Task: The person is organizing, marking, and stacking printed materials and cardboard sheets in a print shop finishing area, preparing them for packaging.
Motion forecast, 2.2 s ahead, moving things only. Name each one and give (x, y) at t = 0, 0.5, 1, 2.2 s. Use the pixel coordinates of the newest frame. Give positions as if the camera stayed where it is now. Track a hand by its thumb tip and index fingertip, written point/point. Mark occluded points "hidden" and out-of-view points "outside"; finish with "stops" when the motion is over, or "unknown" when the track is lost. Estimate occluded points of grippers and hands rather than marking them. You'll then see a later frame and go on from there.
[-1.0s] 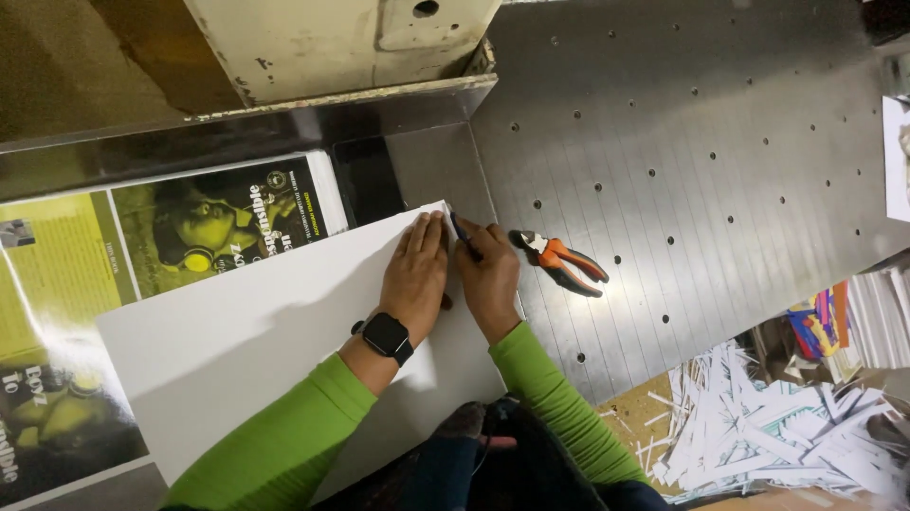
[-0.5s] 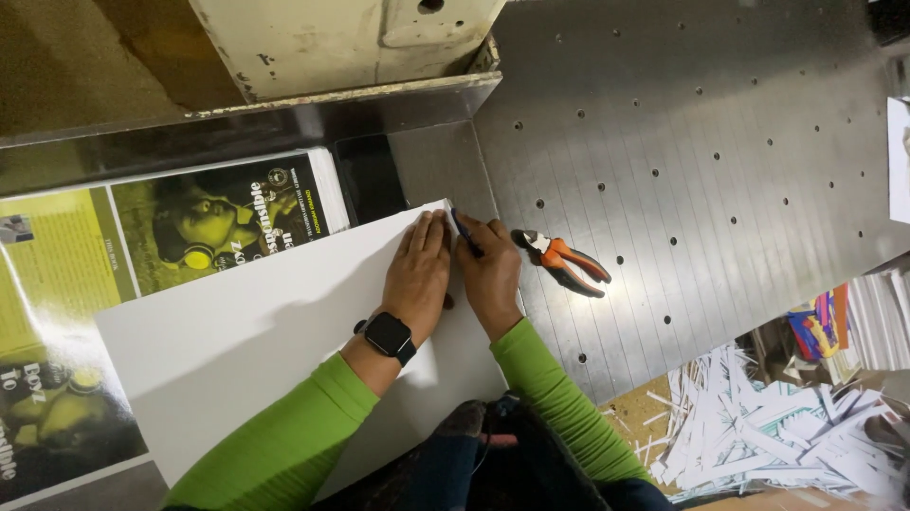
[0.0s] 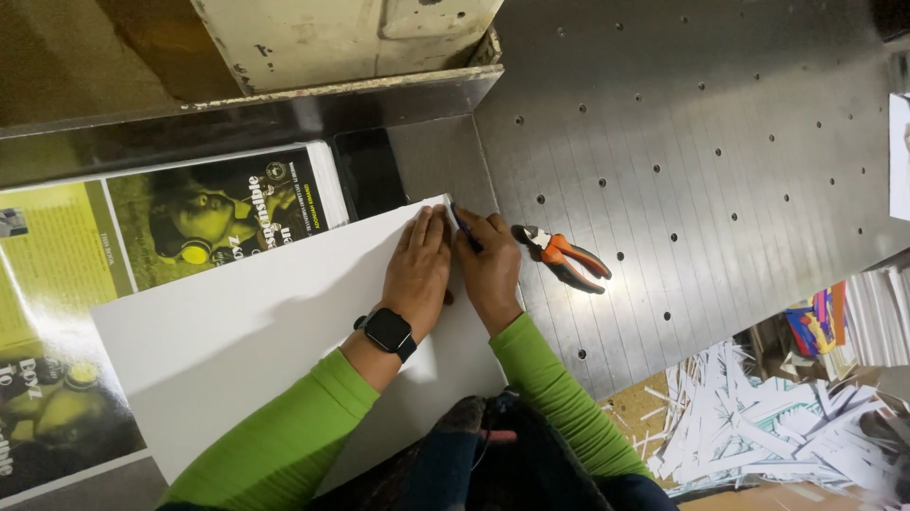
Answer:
dark blue utility knife: (464, 227) (469, 244) (493, 304) (536, 430)
left hand: (439, 264)/(442, 244) (439, 272)/(444, 235) (441, 289)/(446, 224) (464, 316)/(446, 222)
right hand: (459, 234)/(454, 211) (471, 255)/(460, 235) (494, 313)/(483, 291) (535, 438)/(528, 415)

